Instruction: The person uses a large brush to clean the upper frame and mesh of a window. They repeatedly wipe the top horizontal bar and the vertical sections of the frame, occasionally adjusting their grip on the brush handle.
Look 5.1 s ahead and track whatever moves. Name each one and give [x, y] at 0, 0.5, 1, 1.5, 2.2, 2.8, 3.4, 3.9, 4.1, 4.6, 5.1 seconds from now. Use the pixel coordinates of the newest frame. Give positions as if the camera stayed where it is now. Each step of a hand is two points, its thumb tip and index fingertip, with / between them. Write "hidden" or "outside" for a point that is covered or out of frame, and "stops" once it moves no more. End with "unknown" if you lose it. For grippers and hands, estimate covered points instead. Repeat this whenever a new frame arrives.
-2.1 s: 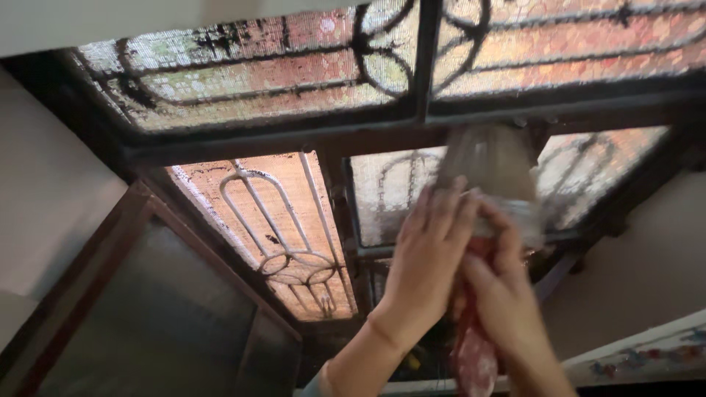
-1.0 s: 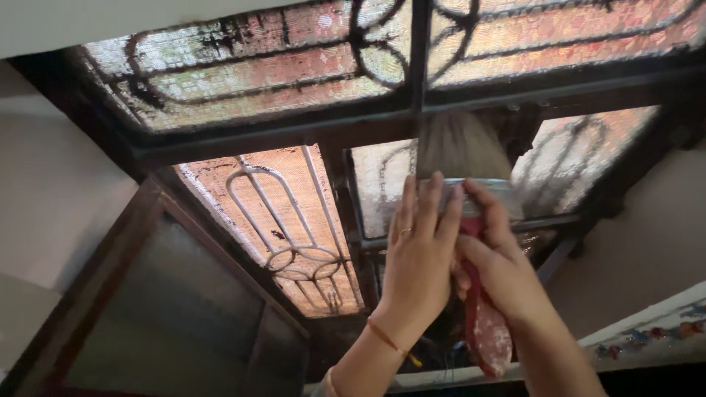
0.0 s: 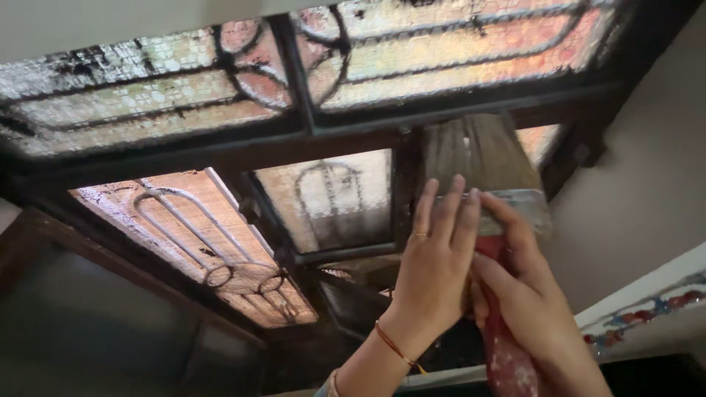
large paintbrush with red handle: [494, 226] [550, 226] [621, 193] [580, 218] [492, 241] [472, 247] [512, 212] [498, 210] [492, 212] [486, 219] [502, 211]
left hand: [468, 258]/[471, 195] [533, 248]/[539, 197] [598, 207]/[615, 156] [562, 236]/[571, 185] [476, 254]/[479, 210] [451, 260]/[461, 214] [409, 163]/[385, 172] [411, 165]/[395, 169] [407, 167]/[397, 171] [416, 190]/[390, 180] [421, 172]/[433, 186]
right hand: [475, 262]/[482, 201] [538, 259]/[540, 209] [605, 219]/[611, 171] [562, 252]/[572, 201] [477, 274]/[482, 223] [462, 279]/[466, 230] [481, 252]/[505, 195] [467, 247]/[489, 192] [461, 246]/[482, 193] [456, 255]/[478, 203] [464, 238]/[485, 204]

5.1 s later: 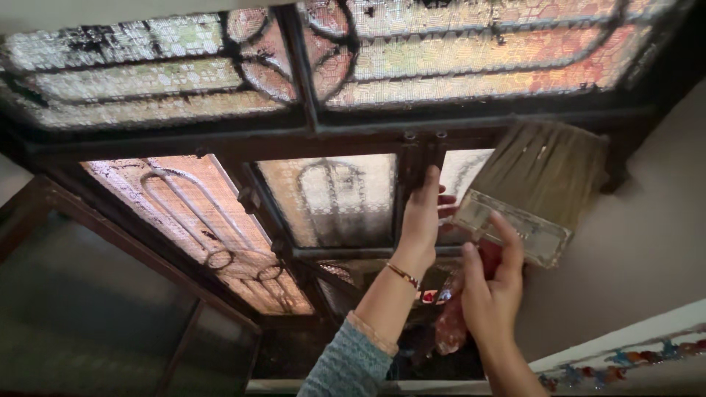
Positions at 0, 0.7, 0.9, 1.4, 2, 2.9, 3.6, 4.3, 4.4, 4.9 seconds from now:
large paintbrush with red handle: [512, 226] [510, 209] [500, 223] [484, 252] [468, 258] [390, 265] [400, 264] [376, 239] [378, 243] [377, 233]
wood-framed frosted glass window shutter: [333, 203] [333, 203] [333, 203] [342, 197] [316, 245] [200, 278] stops
left hand: [434, 173]/[444, 190] [440, 178]/[450, 188] [433, 182]/[438, 199] [415, 170]/[404, 174] [352, 295]/[345, 301] [229, 390]/[229, 347] [396, 234]/[374, 217] [395, 253]/[372, 227] [376, 244]/[354, 221] [383, 256]/[357, 218]
right hand: [467, 248]/[494, 216] [462, 223]/[493, 196] [458, 243]/[484, 213] [442, 282]/[464, 243] [437, 292]/[453, 250] [366, 303]/[376, 260] [374, 301]/[383, 258] [373, 282]/[380, 241] [372, 275]/[383, 229] [371, 257]/[382, 222]

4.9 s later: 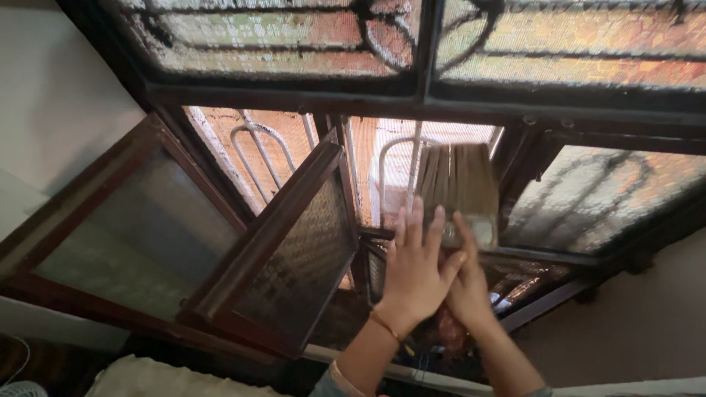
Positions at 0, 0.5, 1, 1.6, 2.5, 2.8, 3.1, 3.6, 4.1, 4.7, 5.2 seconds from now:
large paintbrush with red handle: [456, 229] [459, 242] [456, 249] [460, 244] [445, 281] [455, 248] [464, 229] [444, 277] [437, 260] [457, 229] [457, 232]
left hand: [462, 256]/[437, 211] [473, 263]/[450, 218] [477, 273]/[474, 237] [485, 268]/[478, 227] [465, 301]/[457, 265] [478, 269]/[471, 228] [489, 248]/[485, 208] [463, 298]/[457, 264] [465, 275]/[455, 236] [479, 265]/[468, 225] [467, 251]/[472, 218]
right hand: [444, 254]/[460, 219] [443, 267]/[456, 231] [449, 273]/[455, 250] [437, 283]/[462, 253] [435, 310]/[430, 308] [432, 287]/[450, 258] [444, 264]/[462, 234] [429, 303]/[438, 282] [424, 293]/[432, 258] [432, 289]/[463, 246] [432, 280]/[449, 251]

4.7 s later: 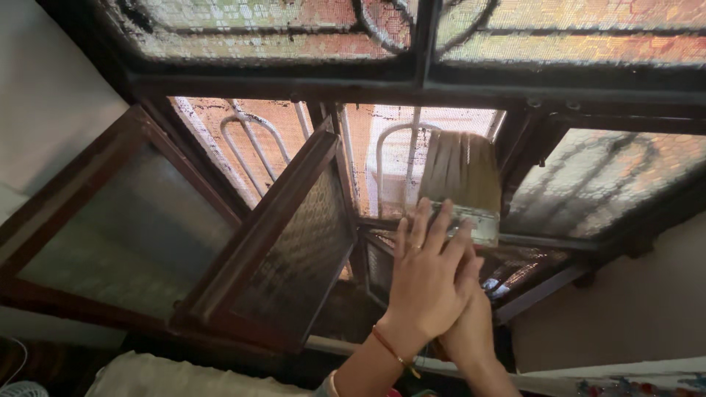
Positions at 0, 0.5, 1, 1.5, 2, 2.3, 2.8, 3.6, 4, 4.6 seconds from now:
large paintbrush with red handle: [456, 225] [456, 228] [435, 256] [431, 233] [421, 246] [429, 215] [418, 254] [422, 225] [411, 254] [403, 223]
left hand: [479, 264]/[467, 222] [466, 249]/[471, 214] [447, 277]/[446, 243] [440, 252]/[446, 217] [434, 263]/[435, 230] [447, 233]/[444, 194] [433, 267]/[429, 238] [436, 251]/[437, 220] [426, 274]/[421, 242] [420, 249]/[410, 211]
right hand: [430, 287]/[462, 243] [429, 277]/[448, 247] [421, 308]/[427, 286] [408, 288]/[412, 272] [408, 297]/[411, 288] [411, 268]/[418, 254] [409, 290]/[411, 281] [401, 271]/[423, 242] [392, 294]/[414, 270] [395, 256]/[398, 243]

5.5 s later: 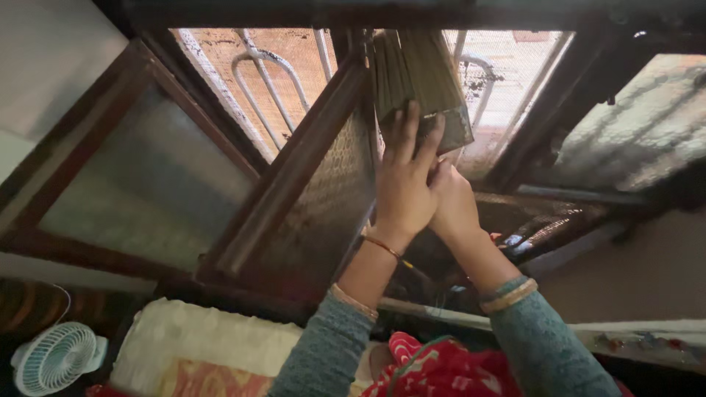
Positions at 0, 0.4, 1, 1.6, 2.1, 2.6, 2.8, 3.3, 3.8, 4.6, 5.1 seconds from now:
large paintbrush with red handle: [427, 132] [419, 189] [430, 161] [482, 138] [534, 165] [519, 152] [508, 161] [472, 222] [500, 157] [474, 202] [455, 197]
left hand: [447, 163]/[442, 116] [437, 218]/[427, 182] [453, 191]/[440, 146] [511, 167]/[496, 118] [558, 208]/[567, 152] [543, 183]/[545, 126] [530, 194]/[534, 139] [492, 247]/[485, 205] [522, 191]/[521, 139] [495, 230]/[487, 182] [471, 218]/[464, 175]
right hand: [412, 178]/[428, 162] [413, 231]/[413, 212] [423, 213]/[427, 186] [471, 193]/[489, 166] [498, 220]/[526, 189] [479, 202]/[524, 175] [469, 211]/[505, 188] [446, 264]/[475, 237] [463, 209]/[497, 177] [444, 243]/[476, 217] [431, 241]/[439, 223]

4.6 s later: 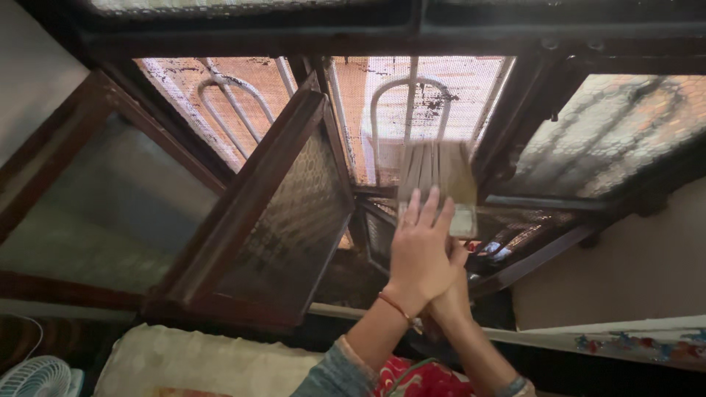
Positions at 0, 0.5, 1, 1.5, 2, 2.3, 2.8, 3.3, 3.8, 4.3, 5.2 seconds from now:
large paintbrush with red handle: [438, 217] [420, 212] [428, 245] [481, 200] [447, 188] [453, 187] [428, 184] [391, 166] [382, 152] [374, 152] [366, 154]
left hand: [458, 245]/[449, 198] [436, 234]/[427, 192] [458, 253]/[448, 232] [497, 234]/[484, 184] [469, 168]/[453, 147] [473, 159]/[469, 129] [447, 170]/[440, 148] [403, 152]/[387, 130] [401, 145]/[383, 111] [388, 147]/[373, 121] [382, 148]/[364, 125]
right hand: [412, 259]/[442, 232] [400, 257]/[408, 238] [422, 278]/[421, 256] [496, 183]/[464, 182] [467, 139]/[437, 163] [466, 165]/[462, 171] [423, 180]/[430, 171] [383, 167]/[390, 160] [379, 157]/[375, 138] [365, 168]/[355, 155] [356, 175]/[353, 167]

